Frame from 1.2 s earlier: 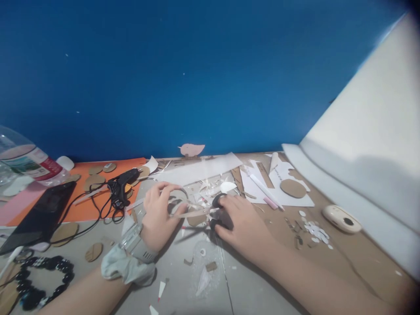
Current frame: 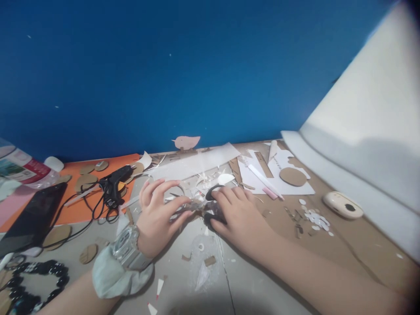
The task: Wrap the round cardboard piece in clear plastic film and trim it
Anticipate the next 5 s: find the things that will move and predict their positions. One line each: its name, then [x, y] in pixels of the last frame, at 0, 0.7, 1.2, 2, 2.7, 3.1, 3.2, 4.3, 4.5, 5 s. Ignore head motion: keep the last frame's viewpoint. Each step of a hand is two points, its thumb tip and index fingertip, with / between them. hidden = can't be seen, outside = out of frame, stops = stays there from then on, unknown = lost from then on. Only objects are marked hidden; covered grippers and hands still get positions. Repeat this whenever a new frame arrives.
black-handled scissors: [200, 207] [199, 207] [201, 203] [188, 204] [203, 218] [204, 218] [204, 218] [202, 220] [201, 220] [200, 217]
left hand: [187, 207]/[189, 202] [188, 208]/[188, 203] [185, 203]/[162, 177] [188, 201]/[186, 228] [201, 221]/[212, 218] [201, 221]/[209, 223] [201, 220]/[208, 231] [201, 220]/[205, 235] [200, 218]/[202, 235] [200, 219]/[204, 232]
right hand: [213, 215]/[211, 199] [213, 215]/[211, 200] [214, 210]/[213, 193] [221, 207]/[212, 202] [214, 215]/[211, 214] [213, 215]/[212, 212] [214, 213]/[212, 214] [214, 209]/[212, 210] [214, 210]/[210, 204] [213, 214]/[205, 206]

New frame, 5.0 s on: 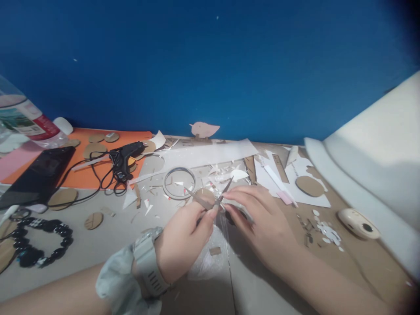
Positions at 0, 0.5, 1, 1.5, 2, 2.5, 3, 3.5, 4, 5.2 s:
right hand: [230, 206]/[224, 197] [229, 207]/[223, 197] [229, 207]/[224, 200] [229, 208]/[225, 200] [229, 209]/[224, 200] [232, 210]/[227, 200] [235, 212]/[227, 208] [233, 210]/[225, 205] [236, 197]/[234, 196] [235, 197]/[239, 203]

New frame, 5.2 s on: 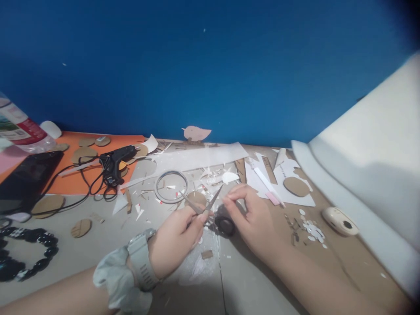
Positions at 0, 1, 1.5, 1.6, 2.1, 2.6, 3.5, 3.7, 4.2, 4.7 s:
left hand: [207, 212]/[209, 225] [204, 209]/[203, 224] [204, 210]/[207, 222] [205, 210]/[208, 219] [205, 208]/[208, 223] [205, 204]/[207, 213] stops
right hand: [225, 199]/[228, 204] [217, 205]/[211, 202] [218, 206]/[212, 205] [218, 206]/[213, 205] [219, 205]/[214, 205] [224, 199]/[219, 199] [220, 201]/[221, 203] [219, 203]/[219, 206] [227, 199]/[225, 208] [231, 196]/[219, 203]

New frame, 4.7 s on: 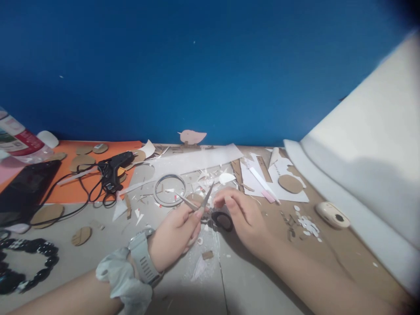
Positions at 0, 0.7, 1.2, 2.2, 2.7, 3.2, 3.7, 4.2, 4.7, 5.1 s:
black-handled scissors: [201, 209] [201, 209] [202, 209] [201, 209] [201, 209] [201, 210] [193, 202] [194, 201] [190, 204] [202, 190]
left hand: [205, 207]/[204, 217] [205, 207]/[203, 219] [205, 207]/[204, 219] [205, 208]/[205, 218] [205, 207]/[205, 218] [205, 207]/[204, 219] [197, 205]/[196, 203] [202, 202]/[199, 204] [210, 213]/[198, 190] [201, 210]/[195, 218]
right hand: [227, 197]/[216, 203] [219, 200]/[215, 204] [217, 201]/[214, 202] [222, 202]/[218, 186] [220, 201]/[215, 195] [227, 194]/[222, 181] [210, 210]/[207, 204] [208, 213]/[203, 203] [208, 216]/[203, 211] [212, 205]/[210, 204]

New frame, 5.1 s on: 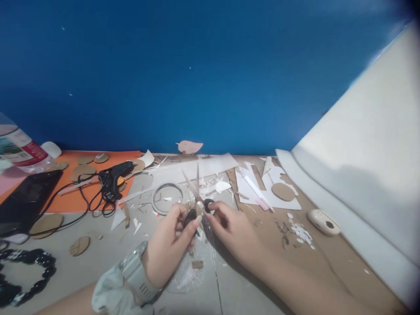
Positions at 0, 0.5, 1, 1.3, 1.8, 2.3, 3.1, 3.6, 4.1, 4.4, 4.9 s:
black-handled scissors: [198, 199] [197, 200] [198, 197] [205, 202] [209, 199] [222, 193] [225, 193] [210, 208] [223, 202] [214, 208] [211, 197]
thin roll of tape: [168, 199] [168, 199] [168, 199] [168, 199] [168, 198] [182, 191] [202, 208] [181, 196] [183, 199] [182, 200] [180, 198]
left hand: [197, 218]/[192, 226] [198, 218]/[198, 229] [189, 208]/[188, 228] [200, 226]/[203, 227] [176, 211]/[172, 210] [165, 185]/[175, 194] [194, 217]/[204, 210] [183, 209]/[190, 206] [190, 212]/[200, 208] [193, 213]/[199, 216] [187, 209]/[196, 206]
right hand: [208, 213]/[206, 213] [205, 219]/[199, 217] [209, 212]/[204, 208] [210, 208]/[206, 208] [212, 202]/[211, 207] [217, 200]/[211, 202] [205, 213]/[213, 206] [218, 202]/[209, 195] [223, 203]/[201, 199] [217, 213]/[198, 208] [217, 212]/[205, 198]

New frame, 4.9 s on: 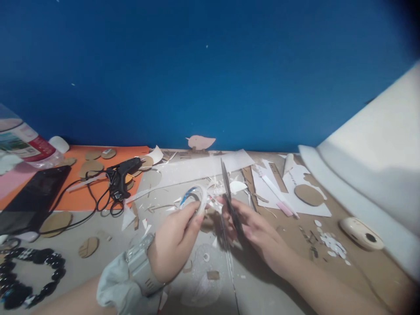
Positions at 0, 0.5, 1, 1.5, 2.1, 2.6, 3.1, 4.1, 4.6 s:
black-handled scissors: [229, 201] [225, 206] [221, 210] [214, 209] [266, 213] [277, 225] [263, 214] [214, 214] [215, 216]
left hand: [202, 214]/[210, 210] [205, 221]/[210, 218] [199, 215]/[203, 205] [203, 218]/[209, 219] [203, 220]/[208, 209] [203, 220]/[206, 210] [202, 218]/[206, 208] [199, 214]/[207, 217] [199, 212]/[202, 225]
right hand: [237, 219]/[220, 201] [227, 226]/[213, 210] [222, 233]/[221, 211] [225, 228]/[221, 208] [254, 240]/[227, 214] [260, 252]/[229, 224] [239, 231]/[233, 213] [223, 231]/[226, 225] [223, 231]/[234, 232]

